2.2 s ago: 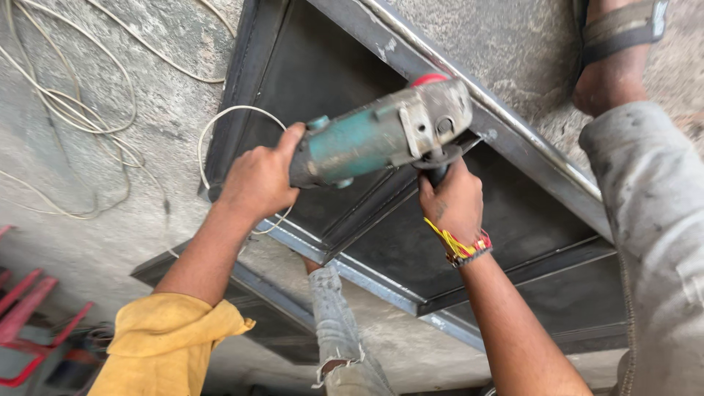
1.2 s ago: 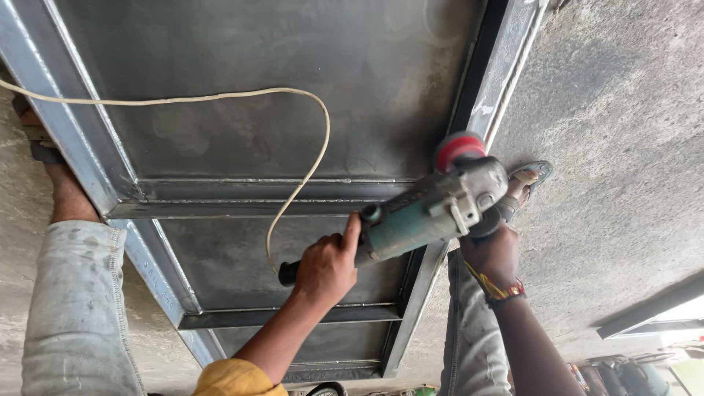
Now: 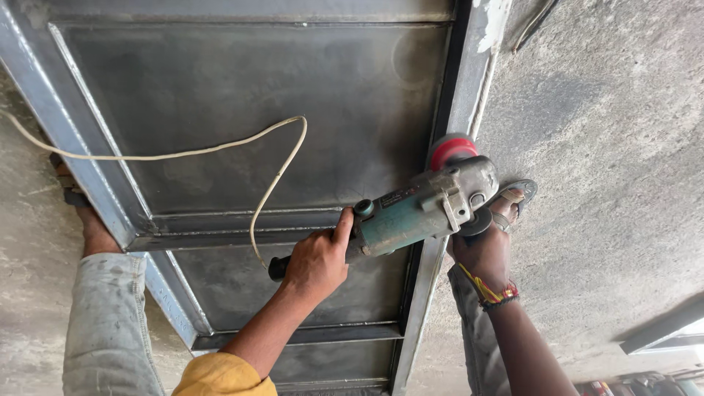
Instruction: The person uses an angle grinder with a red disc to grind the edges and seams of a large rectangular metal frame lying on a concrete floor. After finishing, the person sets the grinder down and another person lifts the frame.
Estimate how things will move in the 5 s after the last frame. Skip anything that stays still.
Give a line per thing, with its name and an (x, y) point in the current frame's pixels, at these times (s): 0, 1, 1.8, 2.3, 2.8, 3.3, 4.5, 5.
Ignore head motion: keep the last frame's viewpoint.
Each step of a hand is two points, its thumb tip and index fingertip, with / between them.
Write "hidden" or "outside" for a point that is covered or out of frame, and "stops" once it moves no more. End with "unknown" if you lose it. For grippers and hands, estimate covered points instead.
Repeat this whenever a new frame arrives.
teal angle grinder with red disc: (409, 215) (451, 167) (461, 139) (466, 127) (470, 120) (471, 107) (461, 97) (470, 84)
left hand: (336, 257)/(344, 209) (363, 206)/(373, 161) (377, 184)/(381, 136) (373, 176)/(378, 124) (385, 179)/(384, 124) (381, 168)/(383, 111) (378, 169)/(377, 107) (384, 165)/(379, 104)
right hand: (451, 228)/(463, 226) (487, 187)/(497, 180) (513, 158)/(526, 146) (506, 143)/(526, 135) (514, 134)/(528, 128) (514, 111)/(523, 99) (517, 102)/(527, 94) (521, 95)/(530, 87)

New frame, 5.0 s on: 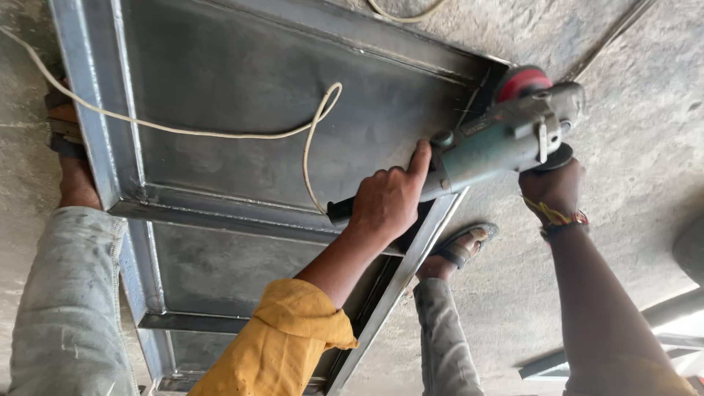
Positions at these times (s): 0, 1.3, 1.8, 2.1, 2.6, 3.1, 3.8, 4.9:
teal angle grinder with red disc: (489, 146) (491, 140) (482, 144) (489, 142) (492, 167) (484, 164) (494, 160) (467, 168)
left hand: (409, 195)/(419, 144) (415, 203)/(420, 150) (406, 204)/(413, 153) (407, 196)/(416, 144) (415, 207)/(425, 157) (410, 207)/(418, 158) (415, 196)/(427, 144) (389, 211)/(401, 160)
right hand: (519, 162)/(527, 158) (522, 158)/(532, 155) (519, 162)/(524, 163) (521, 160)/(533, 155) (522, 179)/(533, 180) (516, 176)/(524, 172) (521, 171)/(532, 168) (505, 182)/(512, 184)

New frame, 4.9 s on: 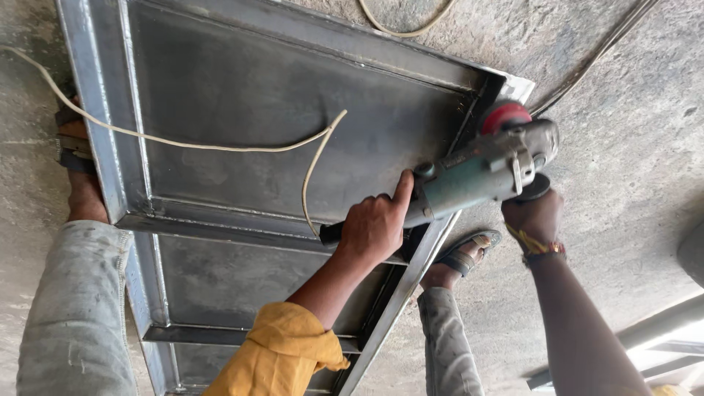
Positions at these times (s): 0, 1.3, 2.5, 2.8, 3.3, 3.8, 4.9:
teal angle grinder with red disc: (470, 178) (501, 209) (491, 235) (479, 269) (500, 236) (517, 153) (437, 282)
left hand: (393, 222)/(404, 172) (441, 247)/(462, 204) (457, 286)/(481, 238) (447, 312)/(467, 271) (461, 283)/(484, 239) (481, 218)/(525, 164) (379, 307)/(401, 271)
right hand: (507, 191)/(514, 193) (501, 220)/(512, 219) (487, 238)/(492, 234) (468, 270)/(473, 263) (486, 237)/(494, 231) (521, 166)/(523, 164) (448, 289)/(455, 280)

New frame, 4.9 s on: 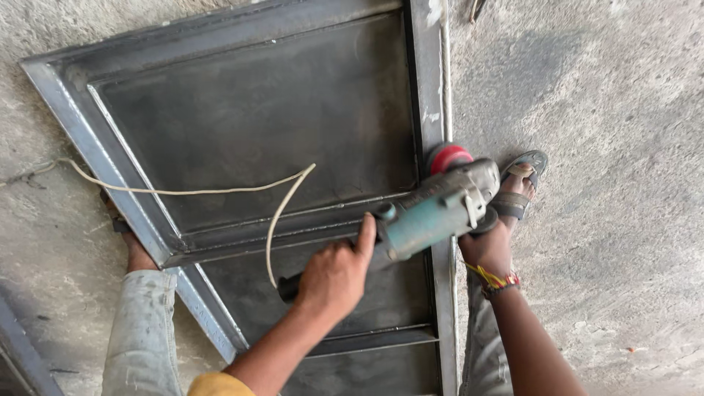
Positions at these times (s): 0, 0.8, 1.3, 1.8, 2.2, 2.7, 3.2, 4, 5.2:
teal angle grinder with red disc: (427, 216) (397, 173) (411, 112) (391, 67) (375, 66) (370, 151) (377, 208) (376, 248) (401, 254)
left hand: (355, 257)/(362, 211) (321, 219)/(324, 174) (334, 173)/(330, 116) (334, 147)/(315, 83) (318, 150)/(296, 85) (305, 203)/(301, 143) (311, 237)/(321, 188) (316, 267)/(341, 223) (332, 260)/(361, 229)
right hand: (458, 223)/(466, 211) (440, 184)/(453, 179) (461, 120)/(477, 117) (451, 66)/(465, 63) (434, 68)/(450, 66) (426, 170)/(443, 170) (421, 230)/(432, 227) (415, 273)/(424, 266) (428, 281)/(436, 272)

